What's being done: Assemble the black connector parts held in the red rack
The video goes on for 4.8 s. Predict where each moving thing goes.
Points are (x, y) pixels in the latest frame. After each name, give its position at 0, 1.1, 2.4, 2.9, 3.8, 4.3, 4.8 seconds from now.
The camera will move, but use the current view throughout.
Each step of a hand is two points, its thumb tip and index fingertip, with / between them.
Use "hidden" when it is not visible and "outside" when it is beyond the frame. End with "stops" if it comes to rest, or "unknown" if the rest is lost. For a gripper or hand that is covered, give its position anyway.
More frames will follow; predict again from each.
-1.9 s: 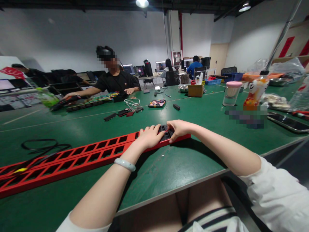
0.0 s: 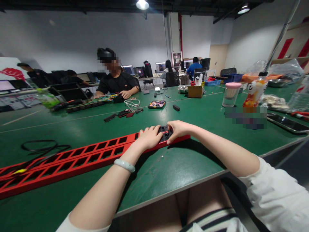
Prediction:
left hand: (163, 132)/(161, 127) (163, 132)/(161, 127) (172, 186)/(171, 179) unknown
right hand: (169, 144)/(169, 131) (169, 144)/(168, 132) (168, 140)/(167, 133) (168, 139)/(166, 134) (168, 123)/(172, 128) (174, 134)/(169, 127) (174, 138)/(170, 131)

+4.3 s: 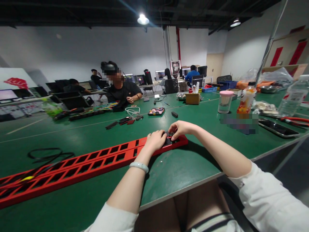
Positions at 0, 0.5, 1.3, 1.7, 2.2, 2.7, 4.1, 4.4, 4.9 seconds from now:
left hand: (167, 133)/(166, 134) (169, 137)/(167, 133) (169, 138)/(166, 132) (169, 138)/(167, 133) (173, 139)/(166, 133) stops
right hand: (173, 141)/(169, 134) (173, 144)/(169, 138) (173, 145)/(170, 139) (173, 146)/(171, 139) (174, 146)/(173, 141) (173, 146)/(171, 140) (172, 141)/(170, 134) (174, 141)/(172, 134) (176, 143)/(174, 134)

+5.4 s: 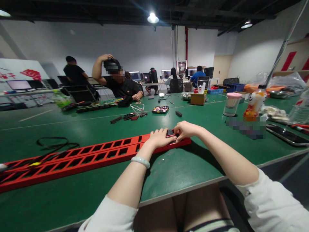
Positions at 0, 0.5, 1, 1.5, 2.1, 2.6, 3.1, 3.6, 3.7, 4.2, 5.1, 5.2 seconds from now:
black connector module: (170, 133) (170, 133) (170, 133) (170, 133) (170, 132) (164, 133) (163, 134) (164, 133) (164, 133) (164, 133) (163, 131) (162, 130)
left hand: (176, 138)/(168, 131) (175, 138)/(169, 131) (176, 138)/(169, 131) (176, 138)/(169, 131) (170, 130)/(166, 130) (163, 128)/(160, 131) (161, 130)/(158, 131) (160, 132)/(158, 133) (160, 132)/(158, 133) (160, 130)/(159, 131) (166, 133)/(163, 129) (166, 133)/(163, 128)
right hand: (177, 143)/(177, 136) (177, 144)/(177, 137) (179, 142)/(177, 139) (180, 140)/(178, 140) (173, 130)/(173, 130) (166, 134)/(168, 133) (166, 134)/(168, 133) (166, 135)/(167, 132) (166, 135)/(167, 131) (166, 135)/(167, 132) (167, 133)/(166, 131) (167, 133)/(166, 129)

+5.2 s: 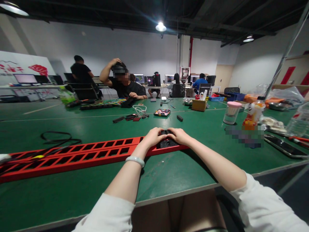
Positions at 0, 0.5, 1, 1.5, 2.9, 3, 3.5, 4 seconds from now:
black connector module: (165, 144) (165, 144) (165, 144) (162, 142) hidden hidden (186, 131) (186, 131)
left hand: (167, 135)/(165, 131) (166, 132)/(164, 126) (164, 131)/(160, 124) (162, 131)/(159, 127) (163, 132)/(164, 130) stops
right hand: (168, 135)/(167, 132) (167, 131)/(166, 125) (167, 131)/(169, 131) (157, 146)/(166, 139) (175, 128)/(175, 129) (175, 128)/(174, 128) (171, 131)/(169, 132) (170, 132)/(168, 132)

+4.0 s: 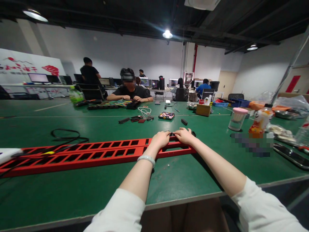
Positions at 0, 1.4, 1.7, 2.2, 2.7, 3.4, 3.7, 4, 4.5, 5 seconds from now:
right hand: (176, 135)/(173, 134) (177, 133)/(173, 132) (177, 132)/(173, 131) (174, 139)/(172, 133) (172, 141)/(168, 136) (172, 141)/(167, 137) (172, 141)/(168, 136) (172, 142)/(167, 137) (171, 143)/(165, 139) (174, 136)/(171, 135)

